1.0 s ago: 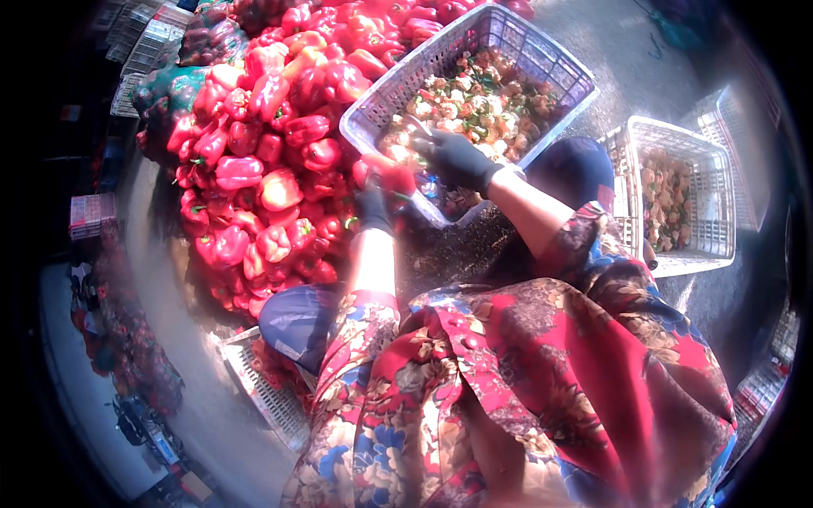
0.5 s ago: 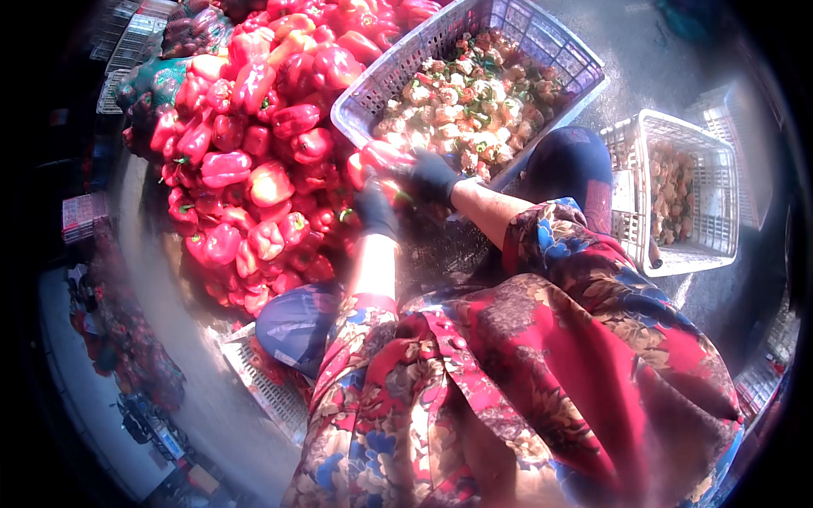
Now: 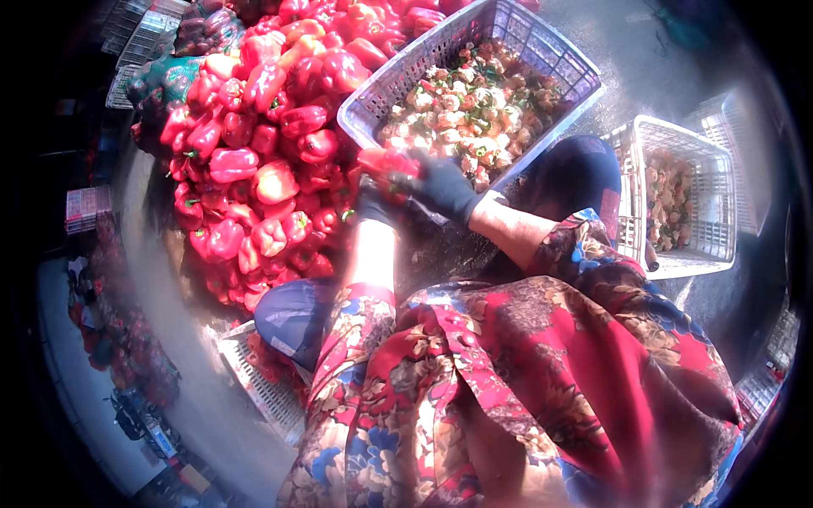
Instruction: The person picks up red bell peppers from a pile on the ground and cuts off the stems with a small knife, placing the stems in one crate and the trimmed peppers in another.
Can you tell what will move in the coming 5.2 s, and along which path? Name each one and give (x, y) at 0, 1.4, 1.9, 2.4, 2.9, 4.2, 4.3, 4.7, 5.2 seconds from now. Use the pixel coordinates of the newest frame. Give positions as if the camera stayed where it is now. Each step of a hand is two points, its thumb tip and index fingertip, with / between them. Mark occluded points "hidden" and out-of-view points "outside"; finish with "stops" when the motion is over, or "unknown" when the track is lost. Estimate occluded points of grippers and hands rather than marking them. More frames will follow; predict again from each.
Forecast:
small knife: hidden (280, 128) (155, 277) (222, 230) (274, 200) (367, 127) (369, 129) hidden hidden
red bell pepper: (387, 166) (286, 164) (205, 341) (259, 356) (259, 356) hidden hidden hidden hidden
red bell pepper: hidden hidden hidden hidden (279, 217) (358, 159) (360, 158) (365, 163) (380, 163)
left hand: (365, 166)/(387, 158) (279, 177)/(287, 174) (211, 358)/(214, 343) (268, 240)/(280, 219) (282, 223)/(284, 216) (334, 149)/(346, 145) (338, 148)/(350, 145) (336, 151)/(341, 138) (364, 140)/(380, 147)
right hand: (394, 180)/(411, 158) (295, 166)/(303, 146) (170, 314)/(170, 295) (291, 205)/(291, 202) (288, 215)/(278, 209) (381, 147)/(390, 157) (387, 152)/(400, 161) (387, 183)/(390, 188) (399, 187)/(401, 186)

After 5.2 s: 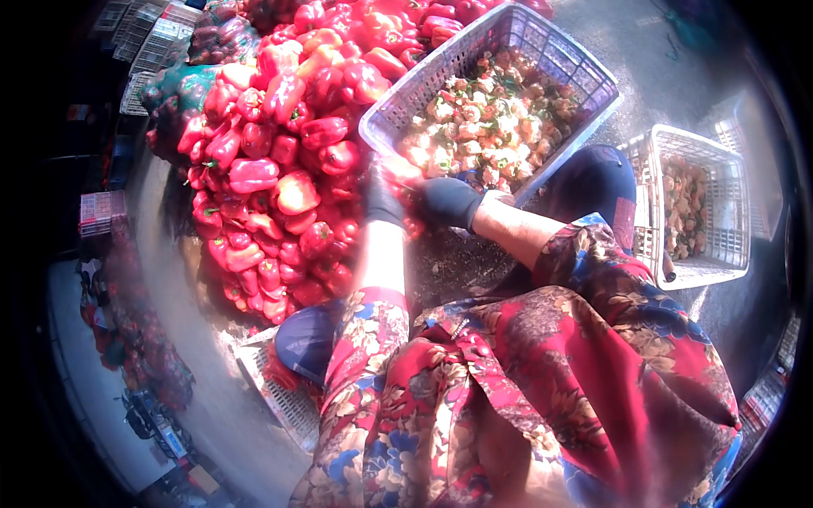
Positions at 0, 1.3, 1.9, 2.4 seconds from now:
red bell pepper: (399, 177) (419, 178) (400, 173) (408, 178)
left hand: (383, 154)/(399, 161) (397, 162)/(404, 161) (419, 172)/(384, 161) (398, 161)/(406, 159)
right hand: (418, 201)/(420, 199) (430, 162)/(432, 177) (415, 159)/(425, 168) (426, 174)/(429, 163)

